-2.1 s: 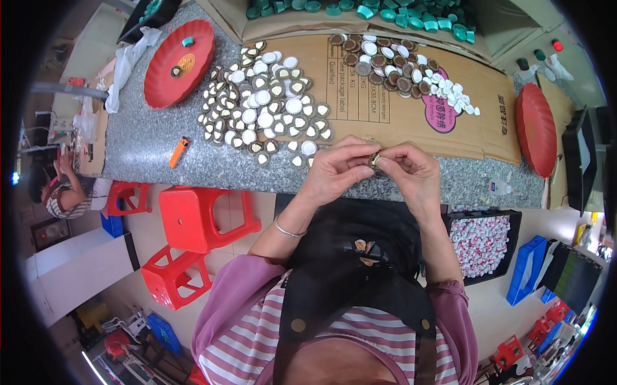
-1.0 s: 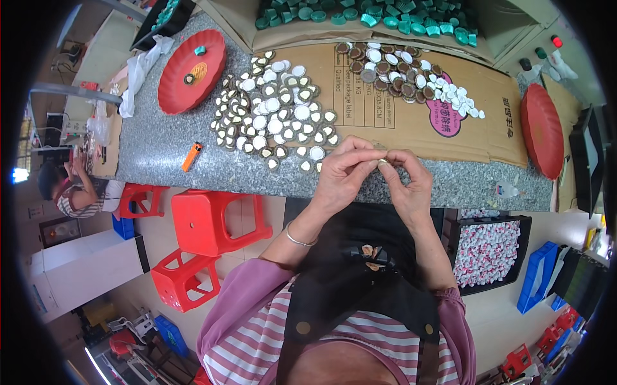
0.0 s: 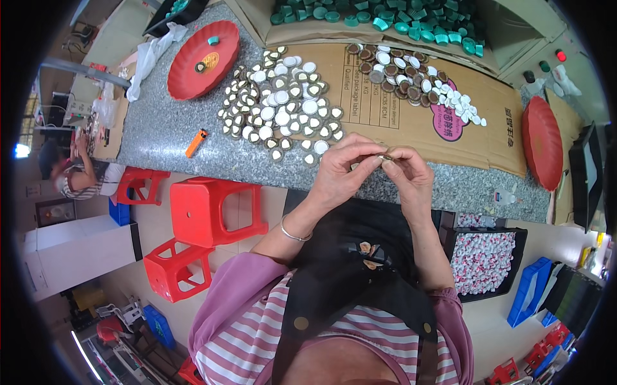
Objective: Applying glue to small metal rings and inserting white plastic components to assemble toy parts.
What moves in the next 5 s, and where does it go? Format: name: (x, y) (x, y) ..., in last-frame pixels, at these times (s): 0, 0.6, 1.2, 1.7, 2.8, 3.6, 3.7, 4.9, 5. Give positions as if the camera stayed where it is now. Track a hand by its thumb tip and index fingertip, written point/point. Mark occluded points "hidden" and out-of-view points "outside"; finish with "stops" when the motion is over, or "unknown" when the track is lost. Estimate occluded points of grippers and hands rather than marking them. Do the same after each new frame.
brown round cap with gold insert: (386, 157) (385, 157) (382, 160) (380, 161) (376, 162) (359, 167) (351, 162) hidden hidden
small translucent glue bottle: (504, 196) (504, 196) (504, 196) (504, 196) (504, 196) (504, 196) (504, 196) (463, 194) (447, 183)
brown round cap: hidden hidden hidden hidden hidden hidden hidden (396, 90) (404, 140)
left hand: (378, 162)/(384, 151) (374, 159)/(380, 152) (375, 165)/(381, 154) (369, 165)/(381, 154) (369, 167)/(375, 156) (354, 168)/(358, 159) (347, 162)/(352, 154) (392, 100)/(392, 95) (400, 138)/(405, 134)
right hand: (388, 163)/(389, 156) (388, 162)/(389, 158) (386, 164)/(387, 159) (381, 165)/(382, 157) (381, 168)/(380, 160) (393, 189)/(397, 181) (420, 202)/(429, 199) (449, 186)/(458, 178) (429, 176)/(438, 164)

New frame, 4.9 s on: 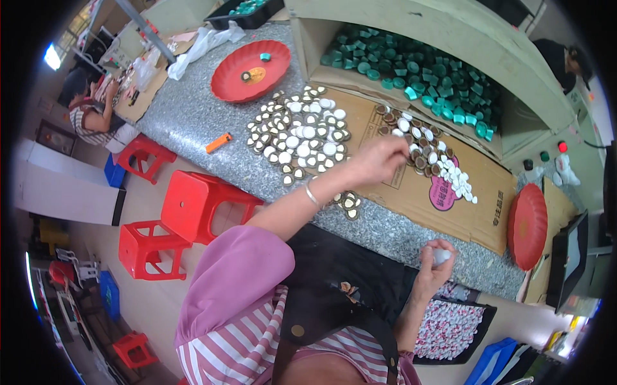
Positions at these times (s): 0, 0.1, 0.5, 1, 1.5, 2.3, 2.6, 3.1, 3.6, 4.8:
small translucent glue bottle: (441, 256) (428, 242) (402, 221) (395, 223) (398, 215) (423, 219) (422, 224) (416, 222) (403, 220) (405, 220)
brown round cap: (407, 154) (401, 199) (378, 213) (377, 218) (374, 210) (364, 184) (367, 189) (372, 193) (372, 195) hidden
left hand: (401, 162)/(402, 158) (398, 196)/(403, 193) (375, 210)/(380, 205) (369, 229)/(387, 207) (368, 222)/(382, 199) (357, 193)/(368, 170) (359, 196)/(372, 174) (363, 198)/(376, 180) (364, 198)/(378, 185) unknown
right hand: (430, 248)/(440, 242) (415, 234)/(425, 226) (389, 218)/(399, 208) (384, 220)/(394, 207) (383, 211)/(391, 201) (416, 229)/(432, 210) (410, 234)/(432, 222) (410, 233)/(427, 220) (394, 232)/(412, 219) (395, 231)/(412, 219)

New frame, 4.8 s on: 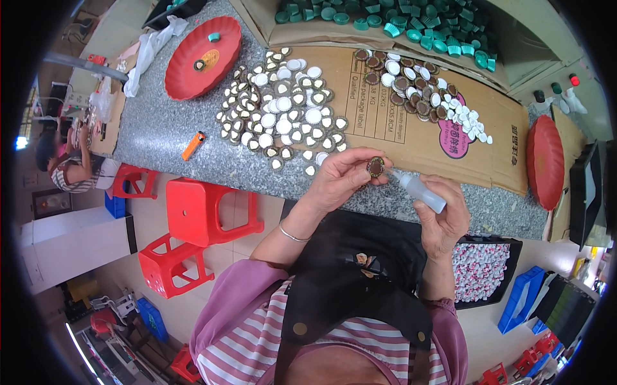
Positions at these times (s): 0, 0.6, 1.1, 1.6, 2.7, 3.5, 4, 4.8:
small translucent glue bottle: (422, 193) (422, 193) (420, 195) (418, 198) (481, 202) hidden hidden (506, 204)
right hand: (411, 200)/(428, 184) (411, 200)/(428, 184) (409, 202)/(425, 186) (407, 204)/(423, 189) (474, 206)/(491, 197) (488, 143)/(490, 136) (485, 162)/(482, 147) (398, 180)/(398, 174)

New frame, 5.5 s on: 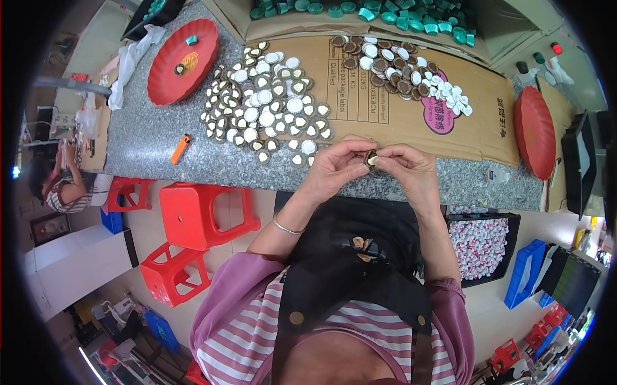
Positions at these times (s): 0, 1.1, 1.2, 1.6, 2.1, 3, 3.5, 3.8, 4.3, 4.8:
small translucent glue bottle: (498, 175) (498, 175) (498, 175) (498, 175) (498, 175) (498, 175) (498, 175) (498, 175) (499, 176) (456, 79)
brown round cap: (371, 158) (369, 159) (369, 159) (371, 160) (378, 163) (370, 163) (367, 163) (355, 158) hidden hidden
small white and gold insert: (373, 160) (368, 159) (369, 160) (371, 160) (377, 164) (370, 164) (367, 164) (356, 158) hidden hidden
left hand: (366, 169)/(374, 146) (364, 163)/(368, 154) (362, 163)/(365, 153) (363, 161)/(367, 151) (366, 165)/(370, 154) (363, 172)/(367, 155) (363, 169)/(367, 158) (356, 162)/(357, 153) (337, 78)/(343, 66) (376, 76)/(379, 62)
right hand: (379, 160)/(378, 155) (372, 167)/(379, 158) (370, 168)/(378, 158) (372, 166)/(380, 160) (379, 167)/(380, 160) (379, 161)/(371, 156) (375, 166)/(372, 160) (398, 182)/(398, 173) (490, 168)/(505, 165) (445, 81)/(447, 72)

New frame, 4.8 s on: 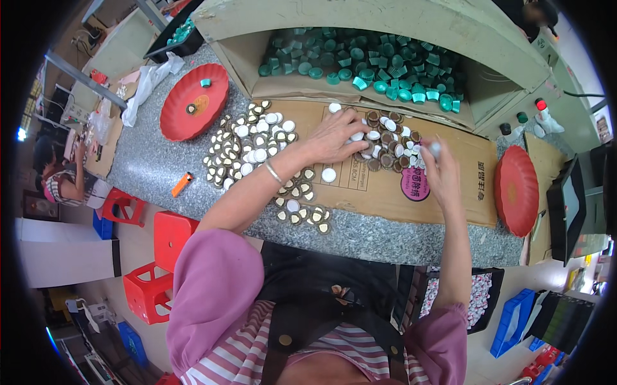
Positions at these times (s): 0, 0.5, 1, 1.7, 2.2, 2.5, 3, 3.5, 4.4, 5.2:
small translucent glue bottle: (434, 150) (398, 139) (470, 168) (472, 195) (473, 198) (451, 159) (449, 163) (452, 200) (408, 239) (391, 256)
brown round cap: hidden hidden hidden hidden hidden hidden hidden hidden (383, 233) (341, 216)
pile of brown and white caps: (383, 141) (374, 154) (378, 164) (374, 166) (371, 164) (372, 166) (369, 173) (369, 173) (361, 163) (361, 163)
pile of small white inserts: (415, 157) (415, 157) (415, 157) (415, 157) (415, 157) (415, 157) (422, 176) (418, 192) stops
left hand: (362, 145)/(367, 131) (366, 151)/(371, 137) (386, 144)/(388, 134) (406, 134)/(404, 119) (399, 137)/(390, 135) (412, 147)/(423, 138) (415, 160)/(426, 149) (400, 161)/(411, 157) (379, 240)/(384, 228) (337, 227)/(343, 204)
right hand: (425, 151)/(428, 141) (391, 147)/(392, 139) (460, 164)/(462, 160) (461, 189)/(463, 189) (462, 191)/(463, 189) (442, 157)/(444, 154) (440, 160)/(439, 155) (450, 192)/(447, 184) (393, 233)/(402, 224) (395, 260)/(415, 246)

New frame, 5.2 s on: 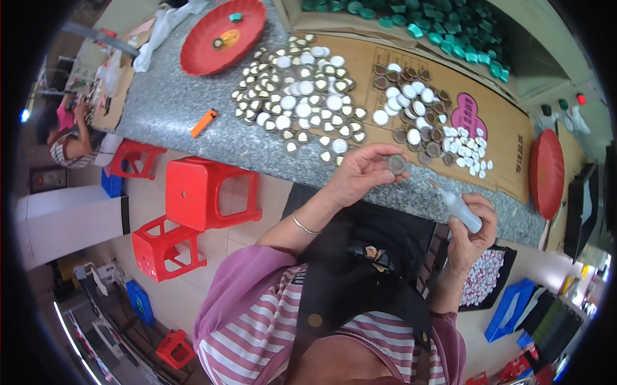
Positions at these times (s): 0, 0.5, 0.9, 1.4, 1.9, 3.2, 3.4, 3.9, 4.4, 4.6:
small translucent glue bottle: (462, 212) (449, 213) (443, 209) (443, 209) (443, 210) (443, 214) (442, 213) (441, 216) (445, 216) (448, 217)
brown round cap: (396, 165) (404, 171) (405, 173) (405, 175) (405, 179) (402, 175) (401, 174) (404, 180) stops
left hand: (391, 176)/(400, 152) (398, 182)/(409, 157) (398, 184)/(410, 159) (398, 185)/(410, 163) (399, 188)/(411, 166) (396, 185)/(409, 162) (396, 183)/(409, 161) (397, 189)/(411, 168) stops
right hand: (449, 218)/(471, 206) (442, 220)/(457, 205) (435, 216)/(451, 201) (436, 217)/(452, 202) (435, 218)/(451, 203) (436, 221)/(452, 208) (435, 221)/(451, 207) (433, 223)/(449, 209) (437, 222)/(452, 208) (442, 223)/(456, 210)

